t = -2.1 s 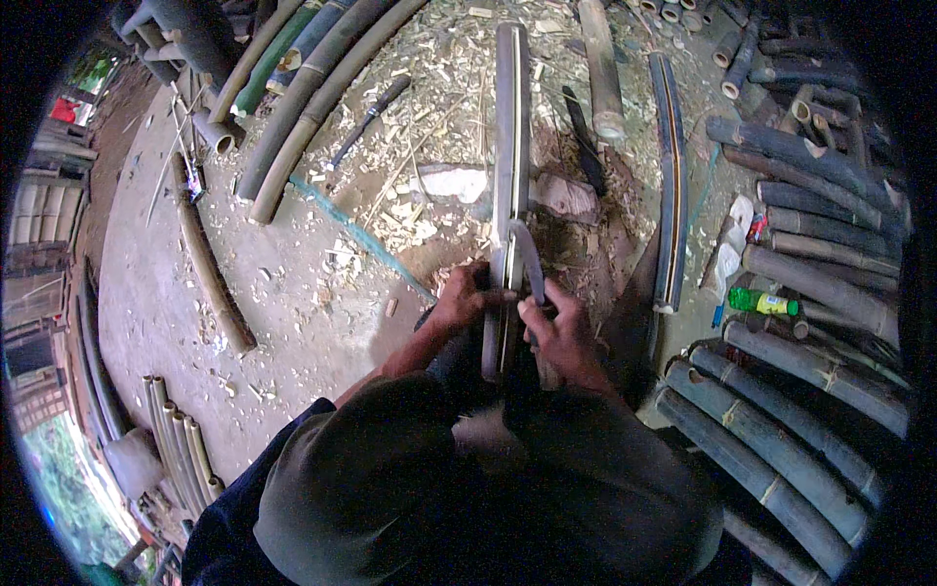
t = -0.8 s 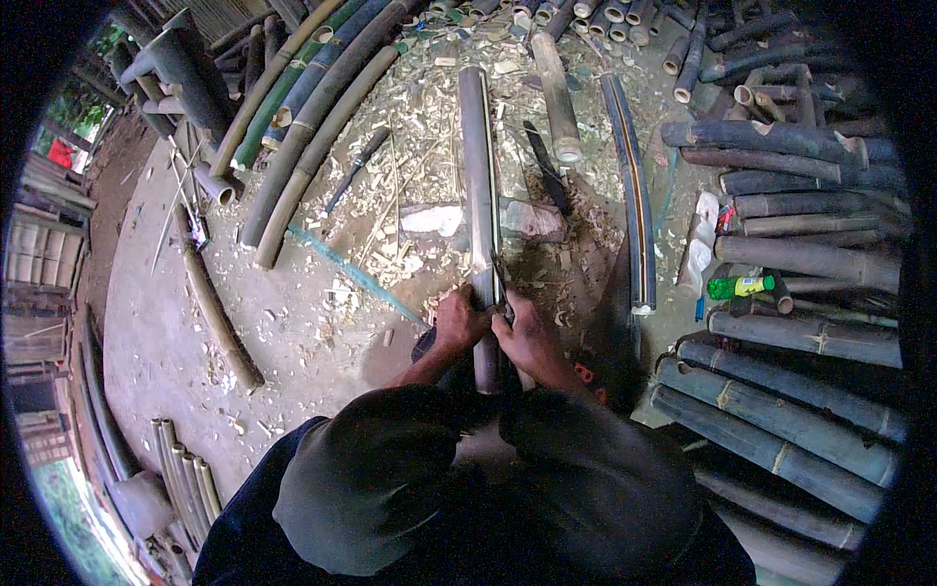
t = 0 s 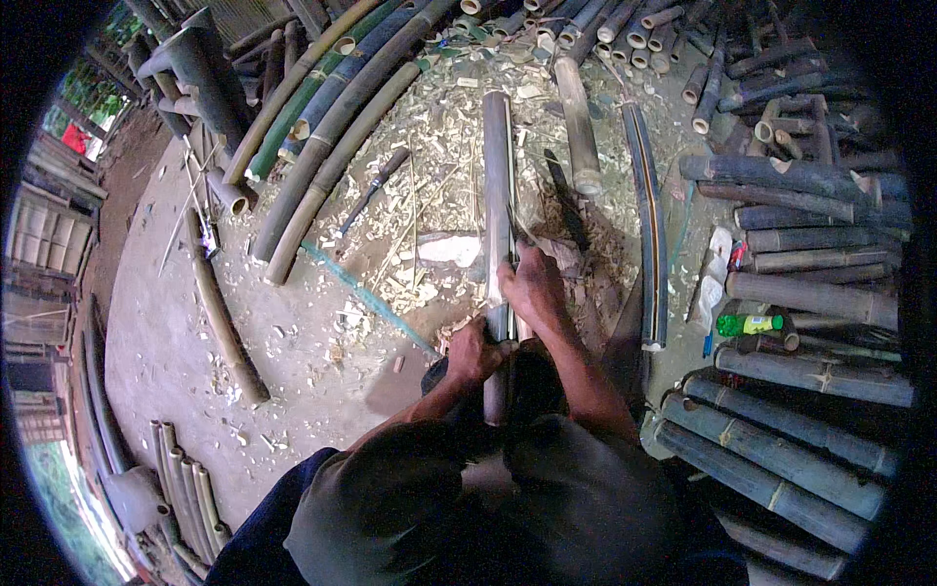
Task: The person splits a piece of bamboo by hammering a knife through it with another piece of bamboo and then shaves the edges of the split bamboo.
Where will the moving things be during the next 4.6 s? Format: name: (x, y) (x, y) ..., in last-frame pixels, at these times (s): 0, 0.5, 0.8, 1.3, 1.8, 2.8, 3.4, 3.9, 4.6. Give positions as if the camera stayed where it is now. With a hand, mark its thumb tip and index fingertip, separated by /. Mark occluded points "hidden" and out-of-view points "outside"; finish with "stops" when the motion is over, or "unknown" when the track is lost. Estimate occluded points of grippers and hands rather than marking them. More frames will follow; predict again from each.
curved knife with wooden handle: (523, 261) (519, 157) (530, 173) (530, 369) (536, 342) (526, 245) (524, 192) (529, 189) (538, 250)
left hand: (515, 347)/(489, 334) (514, 347)/(489, 332) (507, 352)/(497, 329) (500, 348)/(495, 329) (504, 350)/(497, 335) (507, 349)/(500, 336) (506, 354)/(497, 339) (508, 350)/(500, 333) (510, 340)/(502, 320)
right hand: (505, 260)/(517, 248) (497, 142)/(510, 137) (515, 158)/(520, 159) (518, 374)/(520, 362) (517, 335)/(516, 336) (516, 236)/(517, 229) (509, 172)/(513, 164) (511, 171)/(519, 165) (523, 226)/(528, 220)

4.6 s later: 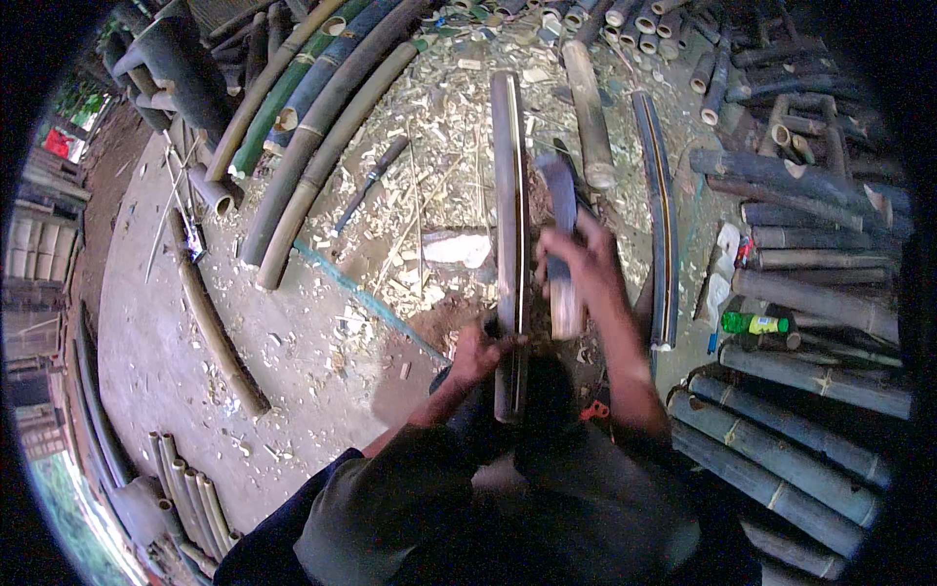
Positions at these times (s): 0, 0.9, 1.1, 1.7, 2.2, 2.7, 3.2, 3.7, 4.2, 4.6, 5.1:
slotted gray bamboo tube: (512, 246) (515, 235) (513, 234) (518, 239) (514, 231) (424, 199) (446, 152) (612, 341) (624, 423) (625, 383) (618, 246)
curved knife with wooden handle: (561, 256) (553, 237) (550, 195) (554, 108) (644, 311) (656, 354) (658, 347) (717, 401) (788, 507) (755, 442) (638, 345)
left hand: (523, 343)/(514, 320) (527, 325)/(499, 309) (526, 329)/(501, 311) (523, 341)/(508, 317) (517, 277)/(503, 250) (360, 133)/(380, 107) (440, 135)/(482, 106) unknown
right hand: (547, 231)/(550, 222) (540, 218)/(536, 216) (537, 173)/(535, 177) (545, 89)/(545, 96) (646, 287)/(640, 284) (656, 334)/(653, 330) (657, 335)/(657, 321) (740, 385)/(724, 357) unknown

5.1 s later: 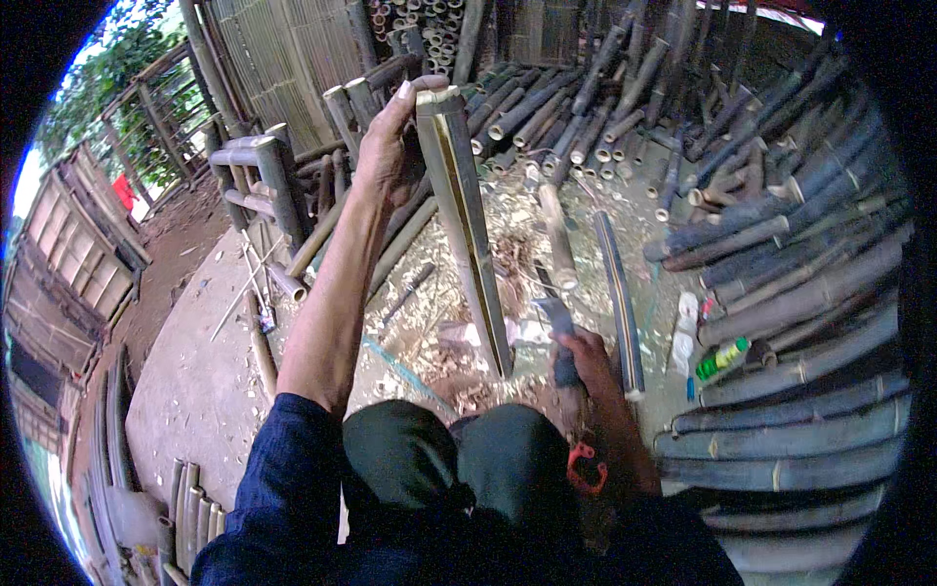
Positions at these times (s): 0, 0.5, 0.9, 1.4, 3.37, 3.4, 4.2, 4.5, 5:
slotted gray bamboo tube: (473, 252) (454, 256) (441, 245) (429, 255) (464, 272) (465, 271) (457, 238) (446, 227) (436, 243)
curved knife with wooden handle: (567, 359) (513, 326) (518, 376) (528, 365) (521, 215) (520, 216) (507, 349) (512, 383) (566, 407)
left hand: (400, 85)/(436, 83) (388, 83)/(418, 83) (367, 82)/(406, 94) (338, 102)/(371, 97) (426, 103)/(442, 96) (424, 101)/(443, 95) (401, 74)/(420, 88) (399, 70)/(416, 87) (428, 245)/(406, 229)
right hand: (557, 328)/(549, 332) (509, 299)/(497, 304) (516, 362)/(504, 367) (523, 370)/(516, 362) (543, 225)/(497, 156) (542, 224)/(497, 158) (519, 357)/(501, 325) (522, 392)/(508, 365) (549, 407)/(561, 382)

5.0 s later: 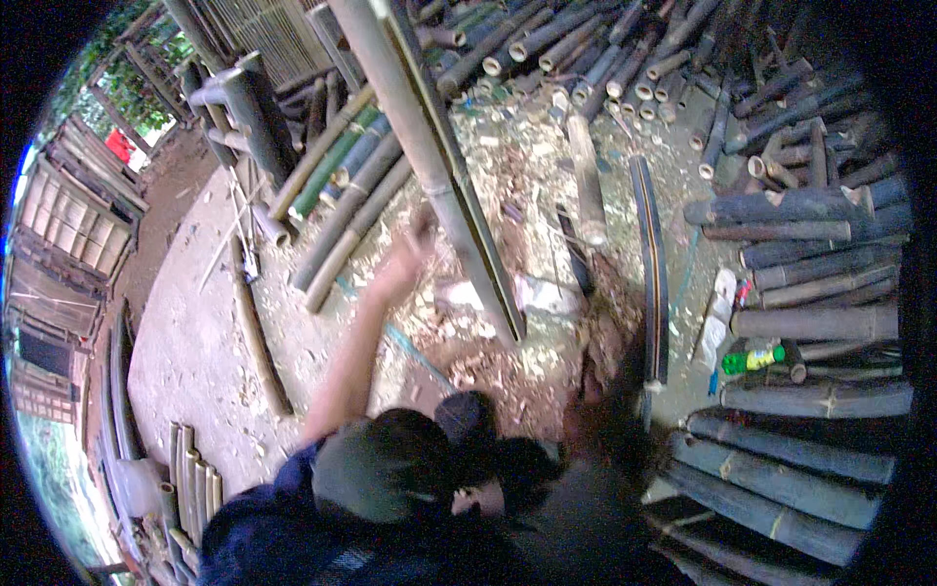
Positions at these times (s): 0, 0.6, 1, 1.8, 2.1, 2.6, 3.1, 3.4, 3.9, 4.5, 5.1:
slotted gray bamboo tube: (444, 179) (407, 220) (381, 220) stops
curved knife with wooden handle: (586, 398) (586, 395) (572, 387) (566, 381) stops
slender tan bamboo pole: (250, 330) (250, 330) (237, 323) (296, 256) (638, 268) (675, 273) (676, 275) (663, 267) (677, 272) (683, 269) (670, 264)
left hand: (429, 187)/(401, 162) (386, 291)/(368, 287) (278, 332)/(255, 333) (369, 358)/(374, 349) (532, 409)/(527, 369) (492, 421)/(491, 397) (494, 420)/(493, 397) (481, 418)/(483, 396) (494, 422)/(492, 396) stops
right hand: (566, 393)/(584, 363) (573, 391)/(595, 369) (567, 391)/(593, 366) (519, 347)/(550, 297) (612, 293)/(641, 276) (664, 283)/(677, 265) (662, 291)/(685, 273) (656, 288)/(681, 270) (666, 290)/(687, 268) (680, 293)/(696, 268) (663, 283)/(685, 265)

